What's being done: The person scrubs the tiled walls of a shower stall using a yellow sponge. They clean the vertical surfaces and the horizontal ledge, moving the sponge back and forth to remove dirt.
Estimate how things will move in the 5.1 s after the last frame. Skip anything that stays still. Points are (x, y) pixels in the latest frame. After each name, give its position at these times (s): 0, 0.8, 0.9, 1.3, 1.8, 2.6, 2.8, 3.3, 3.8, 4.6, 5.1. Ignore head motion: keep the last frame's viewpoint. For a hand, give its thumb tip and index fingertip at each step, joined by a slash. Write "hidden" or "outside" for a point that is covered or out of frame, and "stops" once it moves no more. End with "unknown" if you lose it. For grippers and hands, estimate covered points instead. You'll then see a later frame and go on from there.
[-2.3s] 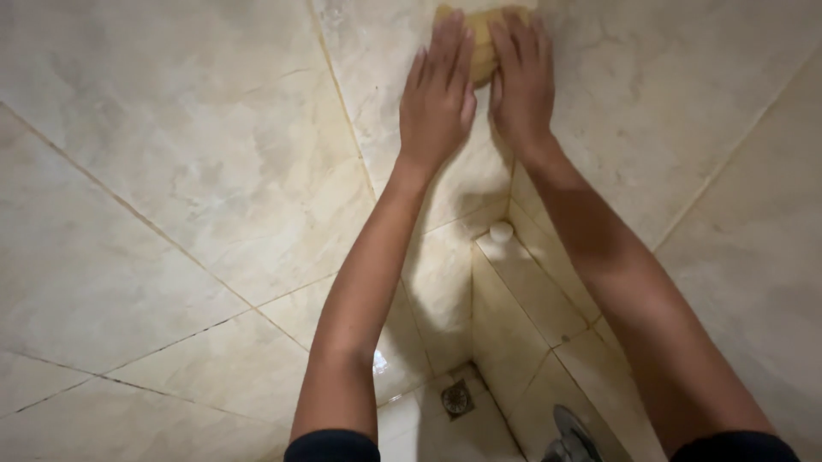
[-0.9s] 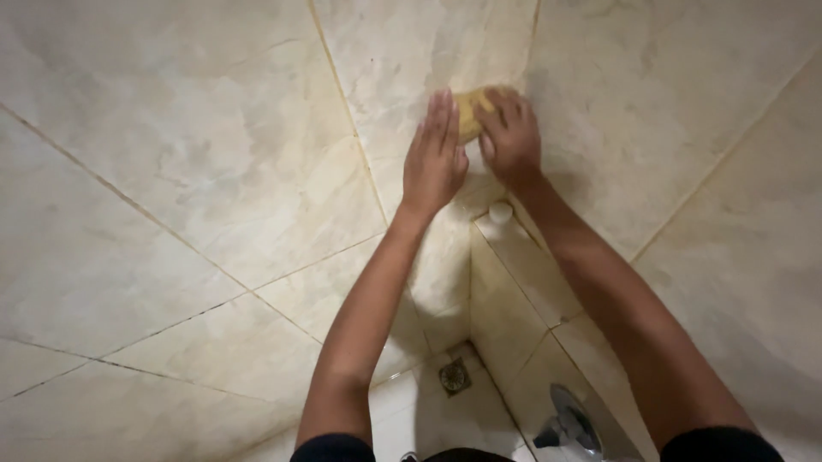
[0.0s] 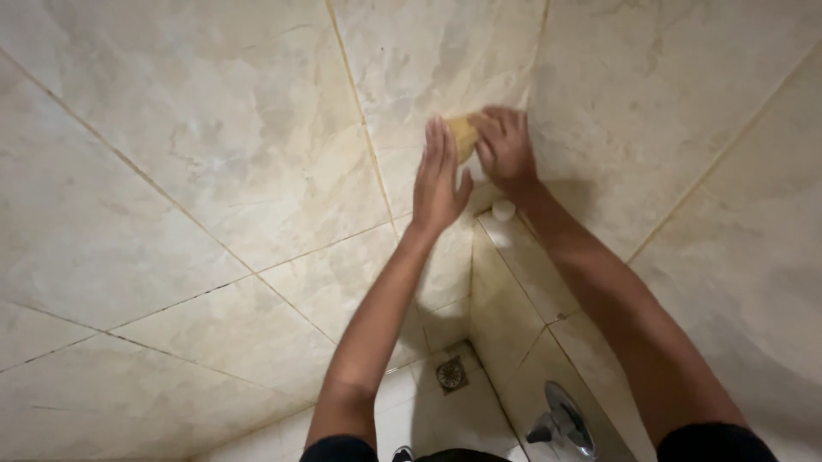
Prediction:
yellow sponge: (469, 133) outside outside (391, 43) (407, 168) (399, 130) (408, 173) (414, 185) (416, 142) (444, 153) (482, 93)
left hand: (466, 171)/(445, 123) (380, 4)/outside (375, 6)/outside (374, 84)/(352, 27) (402, 202)/(383, 167) (388, 159)/(374, 125) (399, 202)/(386, 174) (418, 217)/(390, 186) (416, 186)/(396, 149) (444, 200)/(425, 163) (465, 140)/(459, 95)

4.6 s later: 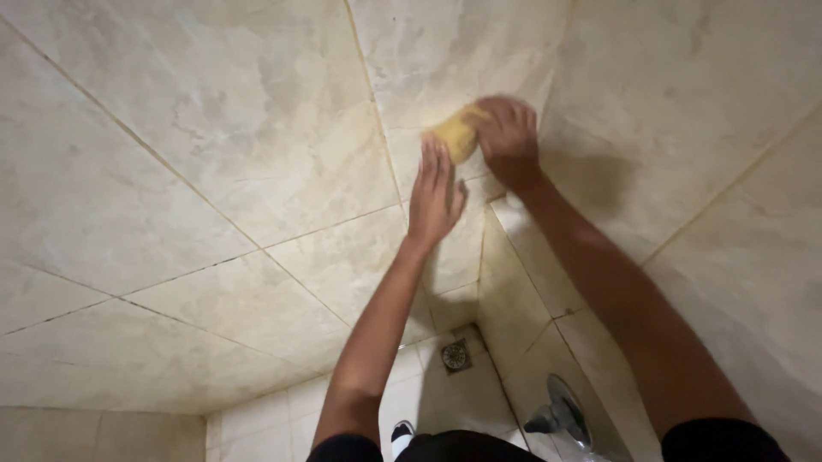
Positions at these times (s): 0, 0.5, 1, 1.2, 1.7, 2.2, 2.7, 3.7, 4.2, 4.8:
yellow sponge: (461, 132) (506, 67) (497, 155) (491, 167) (465, 103) (460, 158) (427, 116) (428, 176) (448, 101) (460, 169)
left hand: (458, 182)/(440, 142) (484, 118)/(481, 69) (481, 194)/(483, 156) (480, 203)/(476, 163) (466, 150)/(442, 100) (458, 203)/(441, 167) (432, 163)/(406, 118) (427, 214)/(406, 178) (448, 151)/(421, 108) (458, 212)/(445, 178)
right hand: (480, 133)/(468, 120) (521, 83)/(512, 62) (507, 161)/(504, 149) (501, 171)/(499, 160) (477, 124)/(472, 96) (463, 178)/(467, 152) (434, 131)/(448, 92) (430, 195)/(423, 172) (447, 126)/(461, 89) (465, 184)/(468, 159)

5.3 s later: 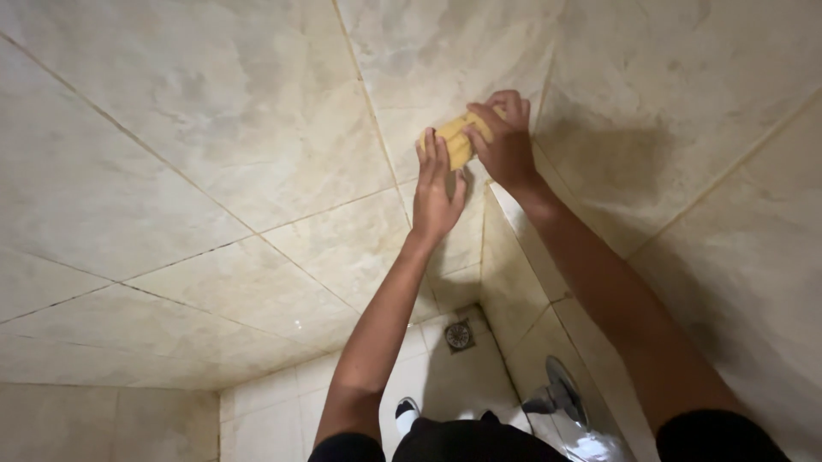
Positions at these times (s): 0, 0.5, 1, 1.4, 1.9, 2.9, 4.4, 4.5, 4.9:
yellow sponge: (459, 139) (460, 150) (465, 122) (472, 155) (494, 127) (417, 186) outside outside outside
left hand: (461, 175)/(439, 136) (467, 192)/(451, 158) (463, 161)/(443, 122) (471, 193)/(454, 163) (490, 176)/(473, 134) (422, 228)/(394, 191) outside outside (33, 17)/outside
right hand: (468, 132)/(472, 108) (469, 170)/(477, 140) (471, 139)/(479, 107) (481, 168)/(480, 144) (508, 136)/(509, 112) (430, 198)/(430, 171) unknown

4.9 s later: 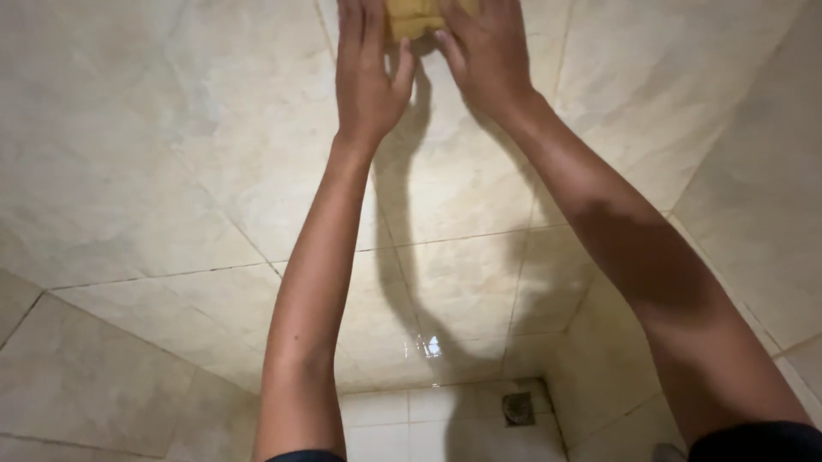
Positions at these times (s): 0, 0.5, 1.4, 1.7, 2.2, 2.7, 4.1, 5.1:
yellow sponge: (416, 15) (381, 49) (616, 48) (593, 29) (421, 52) (375, 153) (538, 51) (532, 118)
left hand: (404, 42)/outside (378, 83)/(339, 35) (582, 78)/(612, 9) (576, 72)/outside (427, 91)/(405, 28) (384, 181)/(353, 148) (534, 97)/(519, 38) (525, 159)/(518, 112)
right hand: (439, 36)/outside (414, 80)/(395, 35) (613, 87)/(652, 30) (586, 71)/(604, 16) (427, 90)/(433, 37) (390, 173)/(373, 149) (543, 79)/(534, 50) (543, 141)/(534, 114)

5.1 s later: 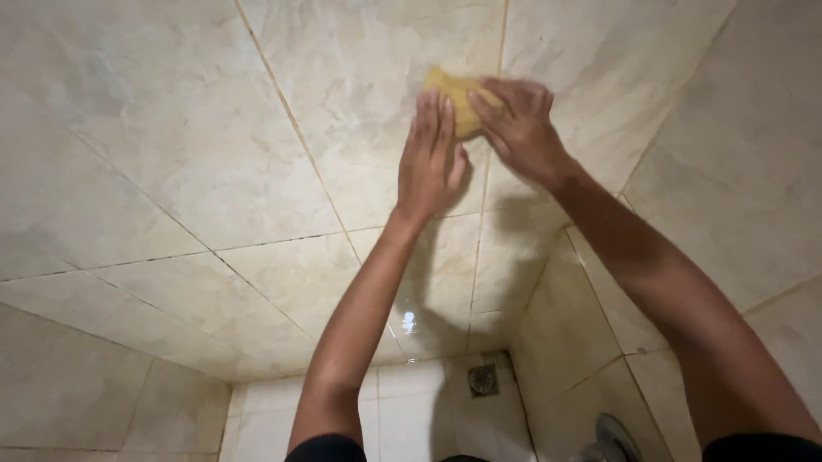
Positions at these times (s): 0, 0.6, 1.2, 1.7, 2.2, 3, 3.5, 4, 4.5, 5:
yellow sponge: (464, 103) (457, 48) (459, 113) (451, 91) (436, 78) (441, 109) (437, 121) (439, 170) (427, 99) (429, 83)
left hand: (458, 147)/(446, 97) (456, 86)/(443, 41) (439, 142)/(445, 110) (445, 129)/(433, 81) (438, 115)/(423, 70) (437, 135)/(431, 106) (434, 151)/(425, 115) (438, 203)/(429, 168) (430, 131)/(406, 83) (427, 109)/(421, 71)
right hand: (478, 126)/(467, 98) (470, 85)/(466, 46) (475, 126)/(461, 116) (466, 121)/(458, 85) (445, 119)/(443, 79) (451, 137)/(441, 110) (451, 148)/(442, 120) (457, 188)/(443, 167) (440, 129)/(435, 92) (441, 101)/(429, 82)

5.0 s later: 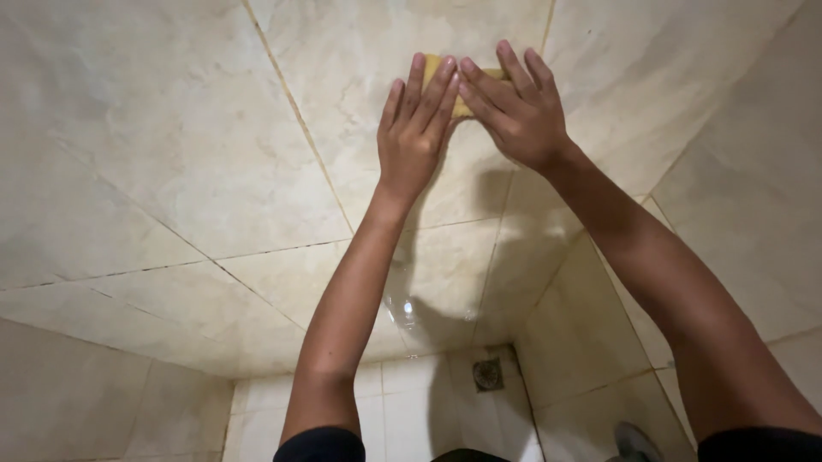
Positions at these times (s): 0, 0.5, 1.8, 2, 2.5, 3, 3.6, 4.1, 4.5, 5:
yellow sponge: (462, 86) (461, 102) (352, 165) (360, 203) (350, 178) (360, 213) (379, 218) (410, 147) (411, 141) (412, 148)
left hand: (458, 114)/(456, 73) (460, 133)/(453, 90) (347, 191)/(329, 160) (357, 227)/(341, 200) (350, 208)/(323, 170) (362, 237)/(338, 209) (380, 244)/(355, 210) (412, 176)/(385, 139) (404, 161)/(392, 137) (409, 171)/(393, 143)
right hand: (474, 106)/(463, 84) (471, 127)/(459, 98) (378, 179)/(357, 158) (385, 213)/(363, 198) (377, 193)/(359, 172) (381, 219)/(363, 208) (402, 222)/(388, 210) (428, 176)/(424, 143) (431, 153)/(417, 143) (428, 173)/(420, 146)

